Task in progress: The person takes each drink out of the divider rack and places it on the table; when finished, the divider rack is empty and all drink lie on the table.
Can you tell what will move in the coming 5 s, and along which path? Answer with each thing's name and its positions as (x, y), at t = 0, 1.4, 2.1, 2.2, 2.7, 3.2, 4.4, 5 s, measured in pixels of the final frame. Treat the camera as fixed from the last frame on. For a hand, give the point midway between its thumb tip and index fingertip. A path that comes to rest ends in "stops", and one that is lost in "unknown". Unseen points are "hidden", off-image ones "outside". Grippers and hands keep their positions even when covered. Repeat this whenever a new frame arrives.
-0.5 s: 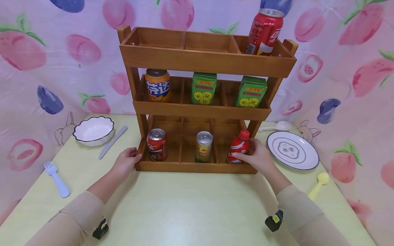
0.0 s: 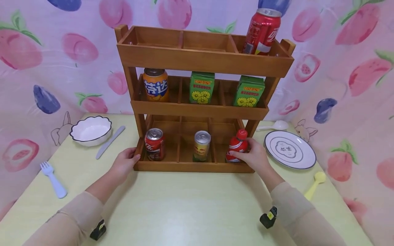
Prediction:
red drink bottle: (237, 147) (256, 174) (255, 171) stops
slim yellow and green can: (202, 146) (202, 146) (202, 146) (202, 146) (205, 143) (223, 165) (229, 171) (229, 171)
right hand: (234, 143) (254, 152) (202, 140) (201, 141) (203, 138) (220, 155) (180, 136) (158, 139)

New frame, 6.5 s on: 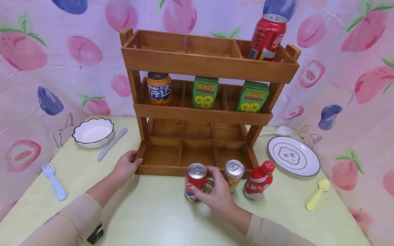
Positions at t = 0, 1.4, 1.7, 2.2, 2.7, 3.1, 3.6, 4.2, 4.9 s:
green chrysanthemum tea carton: (253, 98) (253, 98) (253, 98) (240, 103) (181, 164) (155, 200) (157, 188) stops
right hand: (198, 174) (250, 93) (250, 97) (240, 105) (185, 156) (161, 189) (162, 178) (203, 111) (206, 89)

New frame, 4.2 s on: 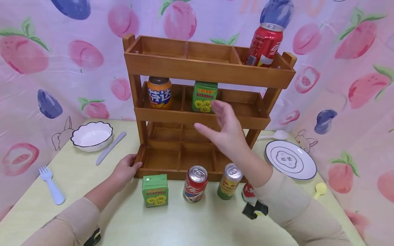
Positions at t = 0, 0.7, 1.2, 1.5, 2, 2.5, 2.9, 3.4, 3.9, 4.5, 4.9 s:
green chrysanthemum tea carton: (204, 97) (205, 98) (208, 103) (196, 142) (179, 211) (178, 214) stops
orange Fanta can: (159, 93) (159, 93) (159, 93) (159, 93) (159, 93) (159, 93) (159, 93) (160, 92) (158, 93) (175, 101) (211, 160)
right hand: (203, 114) (206, 94) (209, 105) (201, 141) (183, 202) (180, 202) (178, 134) (162, 87) (157, 91) (174, 105) (211, 152)

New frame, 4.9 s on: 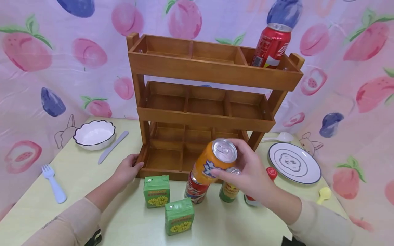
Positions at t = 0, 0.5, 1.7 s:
orange Fanta can: (214, 162) (218, 208) (216, 209)
right hand: (215, 155) (217, 195) (291, 23)

